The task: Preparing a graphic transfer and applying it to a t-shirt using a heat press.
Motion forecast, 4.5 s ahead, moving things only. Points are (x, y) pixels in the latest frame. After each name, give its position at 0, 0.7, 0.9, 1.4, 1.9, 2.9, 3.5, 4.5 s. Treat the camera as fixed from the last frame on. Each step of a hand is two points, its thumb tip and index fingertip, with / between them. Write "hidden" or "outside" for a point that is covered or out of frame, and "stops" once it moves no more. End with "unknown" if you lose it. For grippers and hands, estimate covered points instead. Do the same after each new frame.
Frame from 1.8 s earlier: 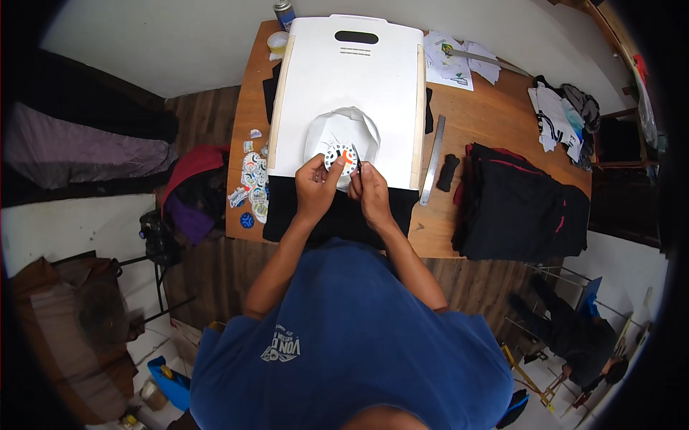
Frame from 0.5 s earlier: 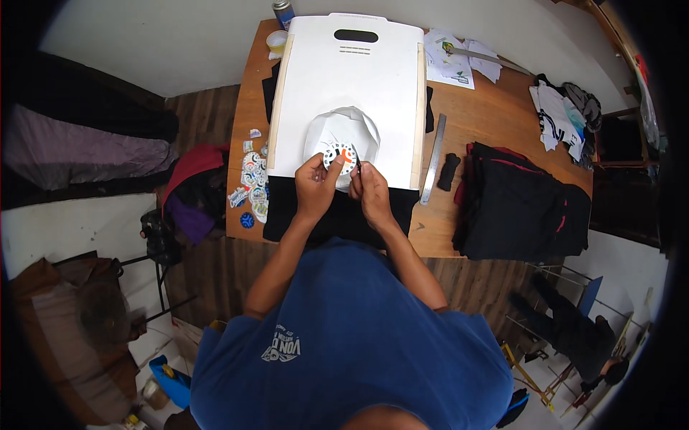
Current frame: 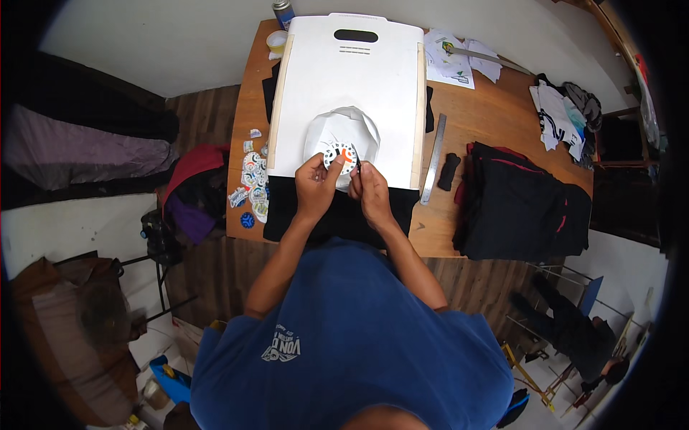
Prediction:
round printed transfer cutout: (340, 157) (340, 156) (340, 155) (282, 166) (252, 163) stops
small thread snips: (358, 163) (359, 162) (363, 158) (380, 168) (325, 216) (303, 191) hidden hidden
white paper bowl: (342, 138) (342, 138) (342, 138) (342, 138) (342, 138) (342, 138) (255, 175) (243, 197)
left hand: (335, 159)/(336, 162) (336, 158)/(338, 161) (335, 157)/(337, 160) (285, 158)/(289, 156) (283, 185)/(276, 181) (297, 201)/(297, 194) (271, 178)/(268, 158) (255, 196)/(244, 173)
right hand: (363, 160)/(348, 174) (363, 158)/(348, 172) (369, 156)/(352, 168) (386, 166)/(368, 173) (327, 222)/(322, 216) (419, 190)/(417, 190) (302, 190)/(322, 177) (417, 222)/(422, 217)

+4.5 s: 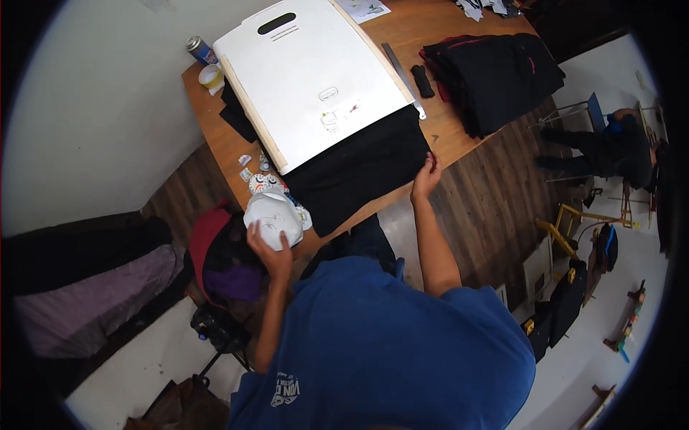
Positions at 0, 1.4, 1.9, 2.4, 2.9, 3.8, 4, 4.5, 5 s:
left hand: (276, 230)/(253, 217) (319, 255)/(324, 244) (326, 258)/(331, 244) unknown
right hand: (422, 156)/(423, 149) (451, 167)/(451, 163) (446, 175)/(441, 169) (436, 154)/(424, 150) (441, 176)/(429, 171) (368, 167)/(361, 155) (375, 173)/(366, 163) (363, 178)/(355, 165) (365, 211)/(358, 206)

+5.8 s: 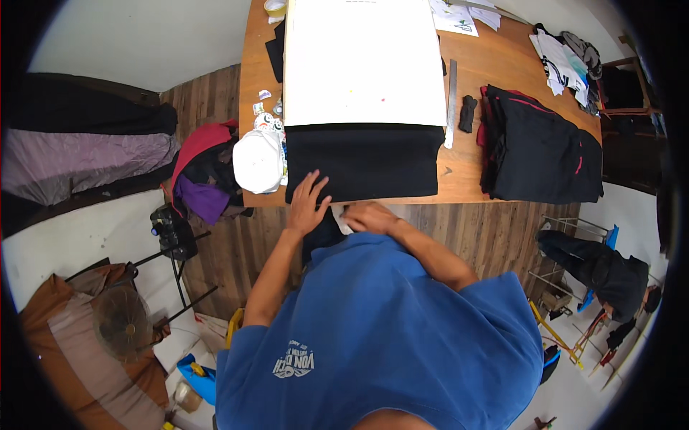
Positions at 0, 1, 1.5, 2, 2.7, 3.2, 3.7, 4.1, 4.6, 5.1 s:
left hand: (324, 195)/(322, 182) (304, 194)/(310, 181) (304, 197)/(311, 181) (315, 215)/(319, 198) (329, 208)/(327, 194) (310, 220)/(315, 209) (308, 207)/(313, 190) (319, 196)/(322, 177) (298, 195)/(297, 191) (321, 136)/(321, 116)
right hand: (346, 218)/(340, 213) (332, 221)/(325, 211) (343, 228)/(335, 221) (363, 190)/(359, 177) (397, 201)/(390, 195) (404, 216)/(398, 211) (412, 198)/(414, 181) (388, 189)/(383, 171) (403, 165)/(403, 156) (368, 127)/(359, 114)

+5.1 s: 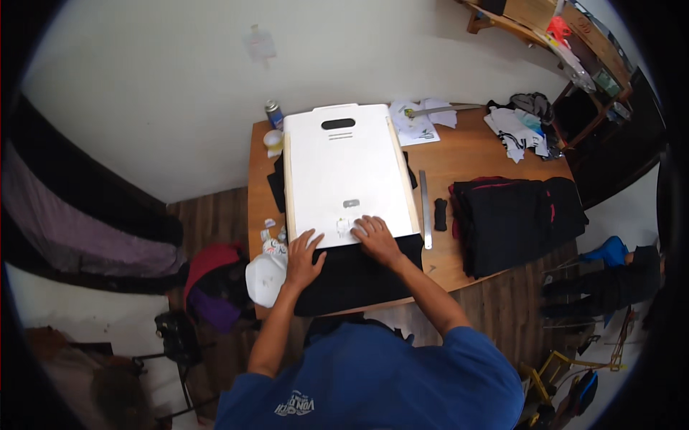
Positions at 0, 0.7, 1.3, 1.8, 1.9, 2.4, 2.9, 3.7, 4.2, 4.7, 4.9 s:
white heat press lid: (347, 174) (350, 176) (347, 130) (340, 65) stops
small rolled dark cloth: (440, 214) (440, 214) (440, 214) (440, 214) (440, 214) (440, 214) (440, 214) (431, 182) (380, 155) (375, 160) (375, 160)
left hand: (318, 253)/(316, 235) (318, 261)/(320, 244) (328, 196)/(315, 154) (313, 68)/(300, 32) (313, 61)/(296, 28) (344, 195)/(341, 171) (319, 327)/(322, 322) (311, 309)/(297, 288) (319, 316)/(301, 296) stops
right hand: (360, 239)/(351, 228) (364, 250)/(356, 246) (387, 162)/(391, 148) (396, 188)/(401, 179) (390, 228)/(394, 221) (377, 305)/(380, 288) (421, 300)/(428, 291) (412, 215)/(420, 209) (365, 197)/(362, 187) (363, 199)/(361, 194) (362, 200)/(361, 195)

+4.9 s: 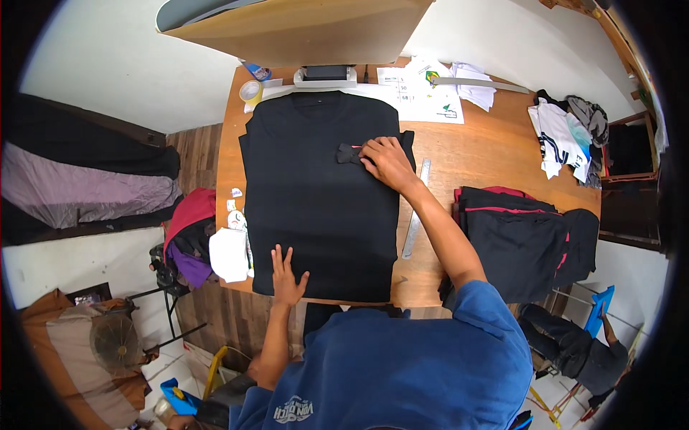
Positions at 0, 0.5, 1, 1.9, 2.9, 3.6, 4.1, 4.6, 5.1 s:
small rolled dark cloth: (354, 155) (354, 145) (354, 146) (357, 156) (360, 149) (362, 146) (363, 144) (363, 152) (360, 156)
left hand: (301, 270)/(284, 248) (302, 270)/(284, 247) (304, 268)/(285, 246) (305, 264)/(288, 242) (323, 272)/(313, 243) (327, 282)/(318, 251) unknown
right hand: (362, 159)/(361, 154) (361, 148)/(362, 144) (363, 150)/(363, 146) (367, 154)/(367, 150) (396, 147)/(394, 145) (401, 151)/(399, 147) (400, 148)/(398, 144) (400, 153)/(398, 150) (398, 158)/(398, 154)

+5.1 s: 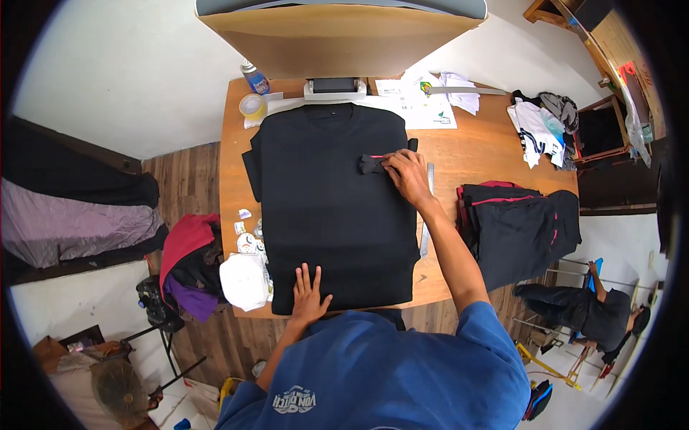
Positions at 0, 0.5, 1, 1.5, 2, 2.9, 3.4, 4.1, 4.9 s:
small rolled dark cloth: (376, 164) (378, 169) (376, 166) (375, 162) (376, 156) (375, 165) (398, 149) (399, 154) (377, 157)
right hand: (385, 166)/(384, 162) (386, 171)/(385, 167) (385, 169)/(384, 165) (384, 164)/(383, 160) (385, 159)/(384, 156) (383, 167)/(383, 164) (395, 155)/(401, 153) (392, 162)/(399, 161) (371, 164)/(378, 163)

